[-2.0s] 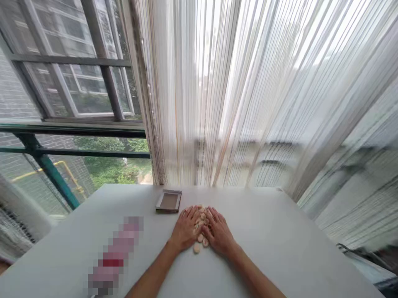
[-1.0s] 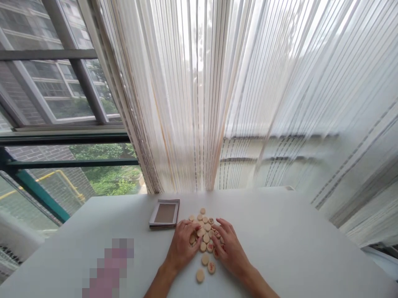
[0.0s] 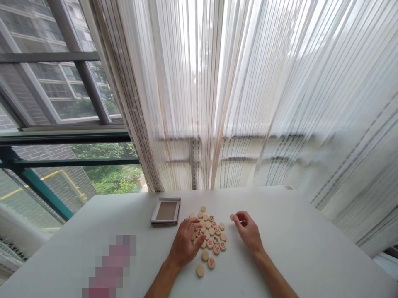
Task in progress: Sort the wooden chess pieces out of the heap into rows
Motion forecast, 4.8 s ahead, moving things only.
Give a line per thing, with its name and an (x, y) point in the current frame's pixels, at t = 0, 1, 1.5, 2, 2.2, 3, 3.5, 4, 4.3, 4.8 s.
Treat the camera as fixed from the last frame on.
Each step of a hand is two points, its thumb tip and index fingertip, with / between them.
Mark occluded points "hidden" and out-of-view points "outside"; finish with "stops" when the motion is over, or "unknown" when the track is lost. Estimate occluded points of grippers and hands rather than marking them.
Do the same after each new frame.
heap of round wooden chess pieces: (208, 235) (207, 245) (205, 241) (206, 228) (206, 226) (206, 221) (206, 226) (208, 226) (212, 225) (214, 225)
left hand: (203, 234)/(203, 228) (209, 261)/(206, 224) (207, 239)/(204, 216) (207, 224)/(205, 208) (206, 224)/(204, 208) (209, 222)/(207, 204) (206, 223)/(207, 208) (207, 226)/(208, 210) (208, 230)/(209, 212) (209, 233)/(213, 216)
right hand: (235, 215)/(235, 218) (214, 247)/(213, 221) (212, 262)/(209, 221) (208, 243)/(208, 210) (208, 237)/(208, 207) (208, 233)/(205, 204) (209, 228)/(205, 207) (211, 233)/(207, 210) (218, 233)/(214, 210) (220, 236)/(216, 212)

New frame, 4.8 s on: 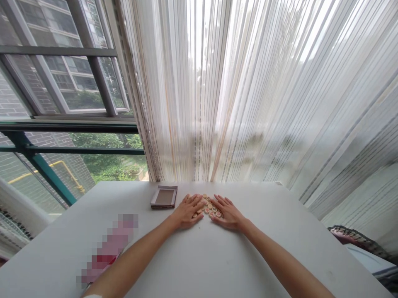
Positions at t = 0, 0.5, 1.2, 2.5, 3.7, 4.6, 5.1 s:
heap of round wooden chess pieces: (208, 207) (202, 205) (207, 206) (199, 204) stops
left hand: (203, 216)/(208, 203) (211, 218)/(215, 206) (204, 215)/(204, 200) (194, 228)/(198, 227) (199, 230)/(203, 228) (198, 231)/(200, 226) (197, 229)/(198, 225)
right hand: (213, 219)/(211, 199) (213, 219)/(213, 197) (213, 217)/(214, 198) (205, 229)/(203, 229) (218, 216)/(213, 213) (202, 230)/(201, 226) (201, 230)/(198, 226)

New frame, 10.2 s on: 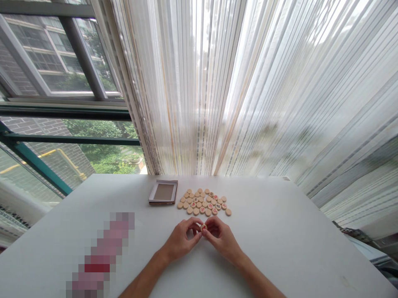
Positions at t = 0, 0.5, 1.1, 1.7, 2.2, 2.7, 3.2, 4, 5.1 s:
left hand: (203, 233)/(204, 226) (203, 234)/(205, 228) (201, 229)/(204, 224) (203, 228)/(201, 228) (202, 228)/(203, 223) (203, 234)/(204, 227) (203, 237)/(204, 230) (202, 234)/(204, 228) (215, 212)/(214, 196)
right hand: (204, 230)/(205, 228) (206, 225)/(207, 229) (205, 229)/(205, 224) (203, 231)/(202, 230) (205, 228)/(203, 227) (203, 230)/(204, 227) (204, 227)/(206, 229) (204, 230)/(205, 228) (227, 229)/(232, 235)

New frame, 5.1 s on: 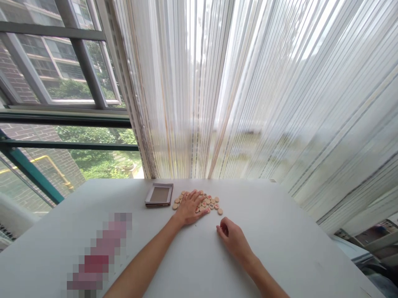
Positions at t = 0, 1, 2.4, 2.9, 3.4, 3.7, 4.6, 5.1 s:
round wooden chess piece: hidden hidden hidden hidden (213, 193) (212, 192) (219, 216) (204, 228)
left hand: (208, 212)/(207, 197) (192, 218)/(192, 202) (190, 225)/(191, 210) (188, 224)/(191, 216) (188, 225)/(191, 215) (188, 225)/(191, 215) (186, 223)/(191, 217) (202, 231)/(204, 226)
right hand: (219, 226)/(223, 232) (220, 211)/(220, 208) (214, 198)/(209, 195) unknown

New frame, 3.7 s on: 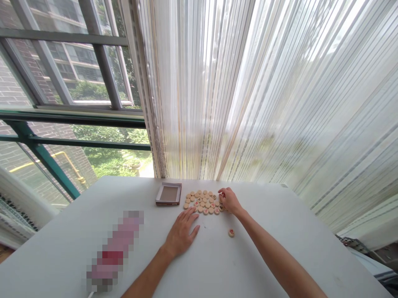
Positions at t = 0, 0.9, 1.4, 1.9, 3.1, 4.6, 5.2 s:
round wooden chess piece: (221, 195) (229, 219) (215, 230) (199, 229) (205, 228) (209, 226) (209, 229)
left hand: (198, 226)/(200, 216) (196, 224)/(201, 218) (214, 233)/(215, 228) (206, 228)/(206, 226) (205, 230)/(203, 228) (210, 230)/(210, 225) (210, 232)/(212, 227)
right hand: (221, 194)/(218, 193) (229, 220)/(226, 215) (218, 234)/(215, 226) (231, 231)/(228, 224) (207, 231)/(205, 228) (212, 229)/(209, 226) (212, 230)/(212, 228)

